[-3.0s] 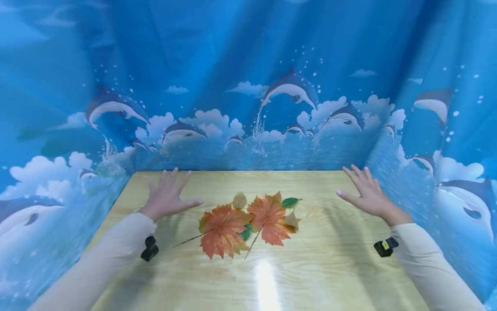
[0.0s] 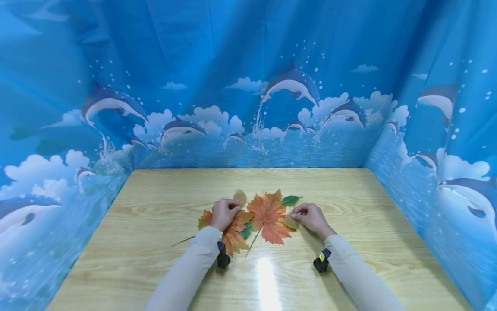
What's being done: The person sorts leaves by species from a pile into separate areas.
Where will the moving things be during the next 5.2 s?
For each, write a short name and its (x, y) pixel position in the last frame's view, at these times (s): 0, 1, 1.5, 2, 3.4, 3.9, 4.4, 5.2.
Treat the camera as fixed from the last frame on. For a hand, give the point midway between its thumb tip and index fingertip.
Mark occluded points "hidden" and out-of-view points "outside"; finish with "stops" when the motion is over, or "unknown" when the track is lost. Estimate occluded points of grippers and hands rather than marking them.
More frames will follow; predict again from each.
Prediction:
small yellow-brown leaf: (290, 220) (309, 209) (336, 212) (339, 214) stops
small yellow-brown leaf: (240, 198) (240, 198) (240, 198) (240, 198) (266, 179) (311, 192) (327, 206) (331, 216)
left hand: (240, 205) (239, 205) (239, 205) (239, 206) (265, 186) (310, 200) (328, 214) (330, 225)
right hand: (293, 215) (314, 202) (343, 207) (349, 212) stops

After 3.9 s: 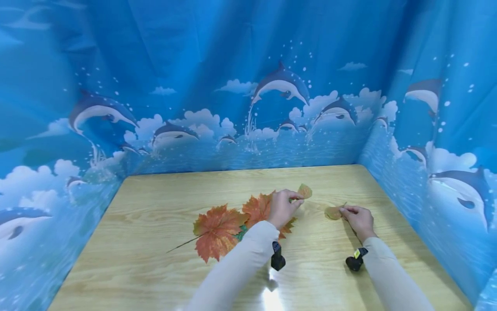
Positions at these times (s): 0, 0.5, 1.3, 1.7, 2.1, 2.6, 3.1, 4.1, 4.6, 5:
small yellow-brown leaf: (304, 191) (321, 204) (326, 215) (327, 215) (326, 216) (326, 217) (328, 220) stops
left hand: (304, 199) (322, 212) (324, 223) (325, 225) (324, 226) (323, 227) (322, 227) (318, 221) (278, 210) (250, 230)

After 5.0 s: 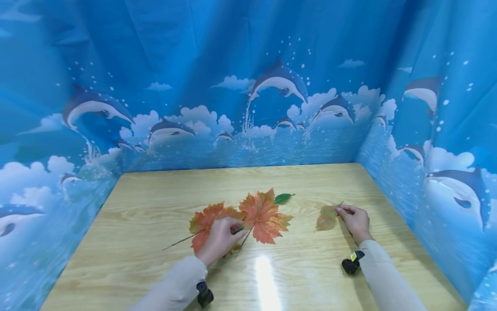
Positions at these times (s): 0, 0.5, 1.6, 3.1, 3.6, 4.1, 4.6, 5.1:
right hand: (339, 208) (340, 207) (339, 207) (312, 187) (295, 193) (291, 196) (291, 199) (292, 199)

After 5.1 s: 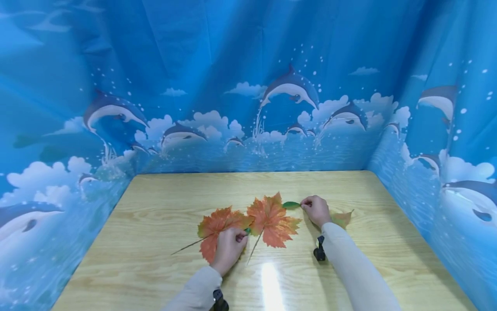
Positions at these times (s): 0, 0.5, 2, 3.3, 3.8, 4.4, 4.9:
small green leaf: (290, 205) (295, 202) (265, 180) (262, 187) stops
small green leaf: (248, 230) (247, 230) (247, 230) (247, 229) (253, 229) (247, 195) (247, 188)
left hand: (247, 237) (247, 237) (246, 237) (247, 237) (248, 234) (246, 198) (245, 187)
right hand: (302, 205) (306, 204) (271, 186) (271, 193) stops

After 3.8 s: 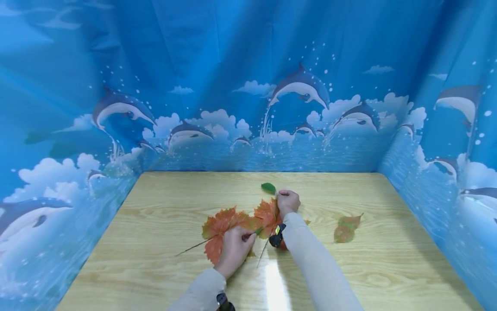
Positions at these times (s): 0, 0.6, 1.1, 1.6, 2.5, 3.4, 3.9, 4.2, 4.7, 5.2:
small green leaf: (259, 231) (254, 196) (254, 188) (254, 192) stops
left hand: (254, 235) (252, 199) (251, 187) (251, 191) (256, 195) (256, 197) (254, 194) (256, 197) stops

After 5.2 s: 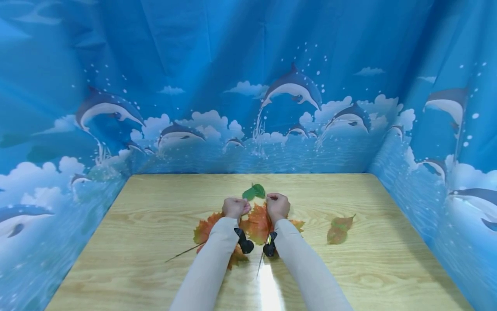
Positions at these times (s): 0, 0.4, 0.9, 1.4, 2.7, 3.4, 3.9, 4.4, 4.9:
large orange maple leaf: (259, 223) (259, 223) (259, 223) (259, 223) (259, 223) (259, 223) (259, 223) (274, 234) (274, 235)
left hand: (246, 201) (245, 201) (244, 197) (224, 210) (181, 256) stops
right hand: (266, 197) (266, 197) (266, 197) (266, 197) (266, 197) (270, 198) (263, 249) (262, 261) (264, 260)

